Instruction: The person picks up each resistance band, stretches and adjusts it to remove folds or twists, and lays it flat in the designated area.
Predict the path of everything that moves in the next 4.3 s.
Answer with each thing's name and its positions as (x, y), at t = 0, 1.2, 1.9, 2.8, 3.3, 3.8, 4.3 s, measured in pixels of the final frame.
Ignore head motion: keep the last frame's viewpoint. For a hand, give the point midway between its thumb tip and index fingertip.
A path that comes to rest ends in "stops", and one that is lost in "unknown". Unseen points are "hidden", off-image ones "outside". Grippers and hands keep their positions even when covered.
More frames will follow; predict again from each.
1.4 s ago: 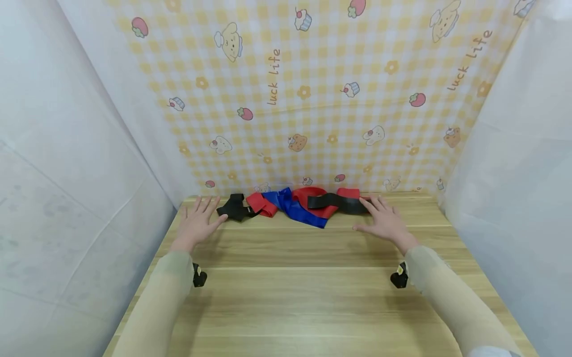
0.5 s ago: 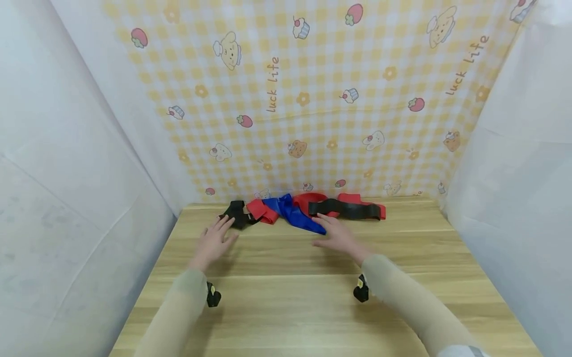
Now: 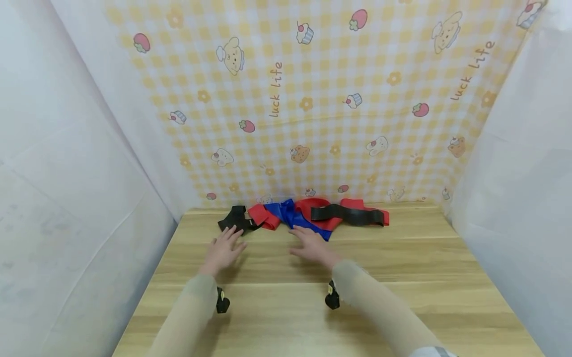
black resistance band: (237, 219) (236, 220) (240, 221) (253, 233) (257, 237) (255, 245) (258, 250)
left hand: (240, 238) (241, 233) (237, 230) (248, 241) (250, 247) (252, 260) (251, 269)
right hand: (285, 241) (271, 245) (272, 245) (267, 251) (266, 254) (274, 261) (274, 265)

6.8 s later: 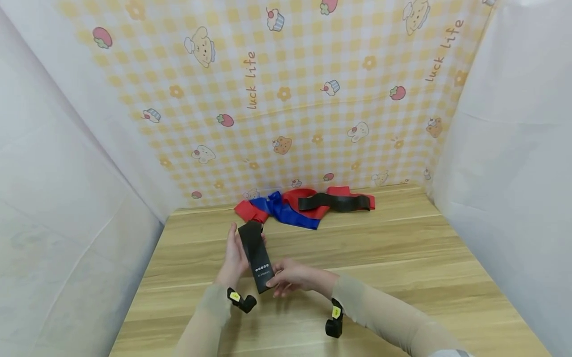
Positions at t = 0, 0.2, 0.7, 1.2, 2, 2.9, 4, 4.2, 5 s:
black resistance band: (255, 252) (255, 251) (254, 251) (252, 254) (246, 253) (246, 245) (238, 244) (238, 245) (232, 249)
left hand: (239, 223) (240, 220) (235, 219) (229, 214) (215, 211) (214, 207) (212, 197) stops
right hand: (263, 285) (265, 285) (266, 290) (267, 298) (269, 299) (265, 290) (257, 292) (255, 294) (238, 302)

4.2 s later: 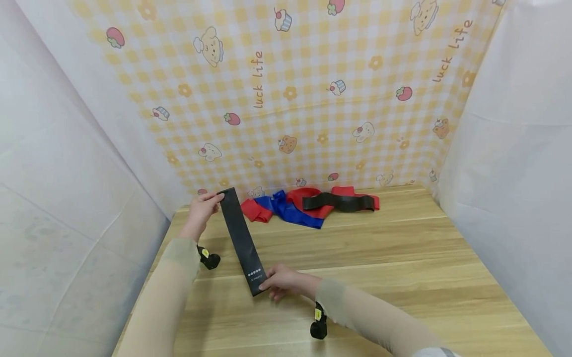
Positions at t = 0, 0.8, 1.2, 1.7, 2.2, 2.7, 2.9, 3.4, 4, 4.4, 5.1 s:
black resistance band: (242, 242) (237, 248) (233, 252) (232, 255) (233, 257) (234, 257) (234, 257) (235, 259) (236, 260) stops
left hand: (216, 193) (217, 197) (221, 203) (224, 206) (227, 210) (228, 211) (229, 213) (231, 216) (234, 221) (234, 227) (234, 230)
right hand: (258, 290) (241, 298) (234, 305) (230, 309) (227, 310) (227, 309) (226, 308) (227, 309) (226, 309) (228, 312) (228, 318)

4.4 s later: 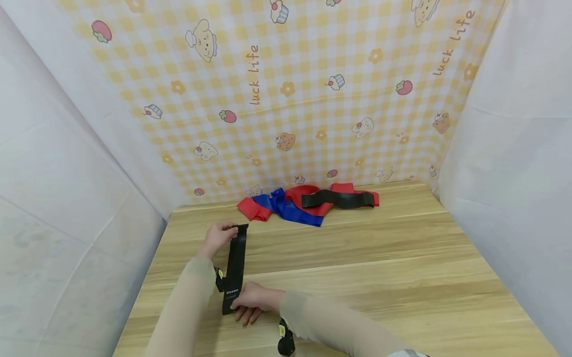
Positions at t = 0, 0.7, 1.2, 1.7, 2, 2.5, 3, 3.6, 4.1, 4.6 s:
left hand: (232, 227) (232, 230) (230, 228) (233, 233) (233, 226) (240, 220) (252, 224) (255, 220) (249, 198) (254, 194)
right hand: (228, 315) (228, 321) (232, 323) (234, 323) (242, 302) (261, 247) (268, 233) (272, 233) (269, 226) (262, 208)

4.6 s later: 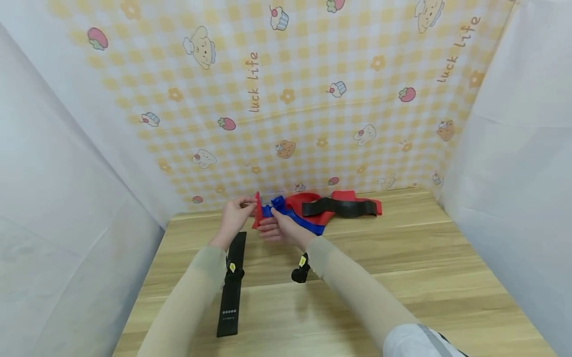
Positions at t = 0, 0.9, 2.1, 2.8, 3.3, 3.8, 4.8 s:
red resistance band: (258, 210) (266, 210) (272, 229) (277, 242) (280, 251) (282, 258) (285, 266)
left hand: (253, 203) (257, 211) (259, 249) (255, 269) (251, 282) (246, 297) (236, 292)
right hand: (261, 216) (261, 201) (277, 211) (290, 219) (303, 222) (312, 227) (323, 242)

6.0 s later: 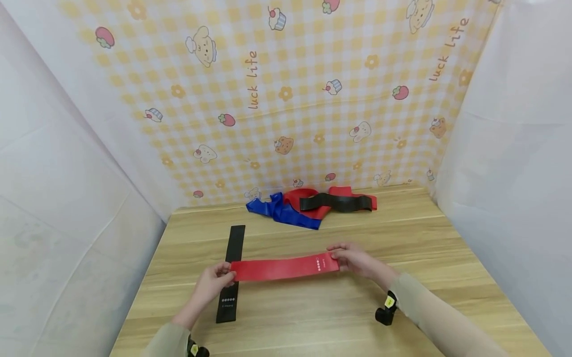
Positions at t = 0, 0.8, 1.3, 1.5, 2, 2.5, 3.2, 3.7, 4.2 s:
red resistance band: (283, 269) (278, 266) (275, 262) (276, 262) (275, 258) (271, 254) (272, 258) stops
left hand: (230, 274) (222, 254) (224, 244) (226, 240) (229, 228) (231, 221) stops
right hand: (327, 254) (320, 267) (316, 272) (316, 275) (312, 281) (304, 285) (304, 289) (302, 293) (297, 295)

